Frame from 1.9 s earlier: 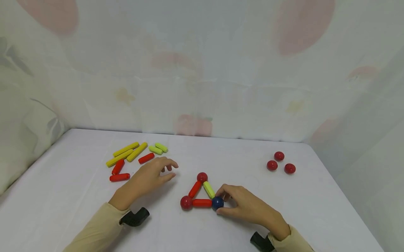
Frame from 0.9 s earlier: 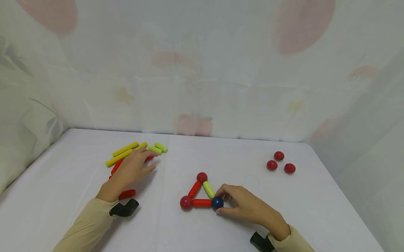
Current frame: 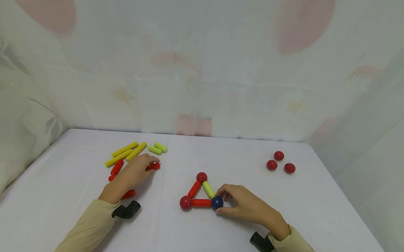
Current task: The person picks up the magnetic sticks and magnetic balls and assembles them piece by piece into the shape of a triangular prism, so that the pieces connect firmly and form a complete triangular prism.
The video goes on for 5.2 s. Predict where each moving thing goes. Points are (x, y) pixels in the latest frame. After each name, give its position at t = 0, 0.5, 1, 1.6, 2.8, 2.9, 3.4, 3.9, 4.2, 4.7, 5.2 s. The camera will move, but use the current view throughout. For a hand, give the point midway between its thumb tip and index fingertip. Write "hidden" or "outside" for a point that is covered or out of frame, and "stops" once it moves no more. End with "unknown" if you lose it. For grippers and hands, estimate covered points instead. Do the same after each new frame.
short red magnetic stick: (153, 167) (165, 170) (180, 173) (197, 184) (220, 193) stops
left hand: (152, 169) (164, 171) (178, 175) (195, 186) (216, 197) (216, 195) (195, 190) (178, 183) (170, 182) (157, 181) (146, 185)

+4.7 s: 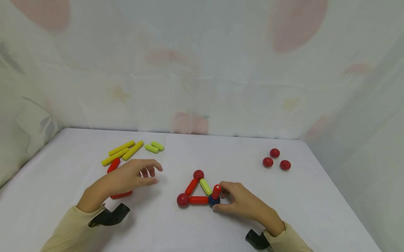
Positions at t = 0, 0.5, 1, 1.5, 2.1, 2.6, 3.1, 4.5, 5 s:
short red magnetic stick: (121, 195) (121, 195) (118, 194) (127, 191) (141, 185) (158, 181) (174, 185) (182, 192) (184, 192)
left hand: (154, 179) (144, 183) (131, 190) (137, 189) (136, 189) (155, 186) (170, 186) (179, 197) (185, 204)

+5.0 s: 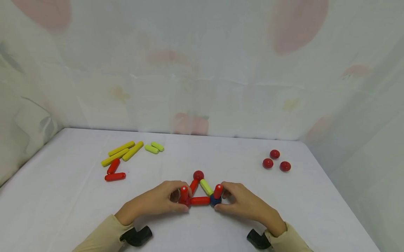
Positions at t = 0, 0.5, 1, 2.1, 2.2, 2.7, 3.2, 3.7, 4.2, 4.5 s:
red magnetic ball: (268, 163) (268, 163) (268, 163) (268, 164) (267, 164) (261, 165) (250, 165) (237, 166) (230, 167) (223, 168)
right hand: (212, 204) (220, 192) (243, 174) (259, 166) (260, 167) (255, 168) (244, 168) (231, 169) (224, 170) (217, 172)

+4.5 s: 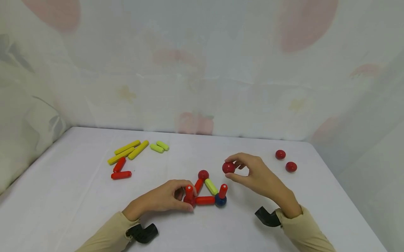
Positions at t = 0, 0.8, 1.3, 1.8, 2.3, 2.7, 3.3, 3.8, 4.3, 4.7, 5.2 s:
red magnetic ball: (229, 168) (203, 177) (193, 181) stops
right hand: (222, 171) (196, 181) (186, 185) (184, 188) (198, 183) (208, 180) (229, 168) (245, 159) (261, 156) (268, 159) (275, 164)

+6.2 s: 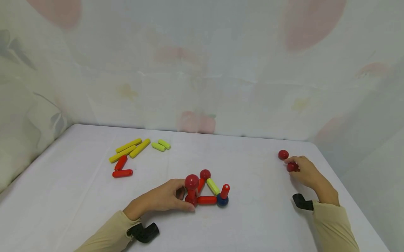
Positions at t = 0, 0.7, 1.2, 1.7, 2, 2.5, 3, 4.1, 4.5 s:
red magnetic ball: (292, 167) (279, 162) (267, 162) (259, 162) (253, 164) (246, 166) (239, 171) (230, 183) (229, 182)
right hand: (285, 170) (273, 163) (261, 163) (253, 164) (248, 166) (240, 169) (231, 174) (221, 185) (215, 196)

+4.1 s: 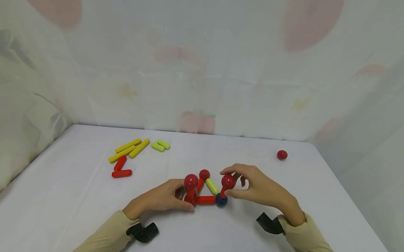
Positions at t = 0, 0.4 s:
right hand: (220, 185) (214, 196)

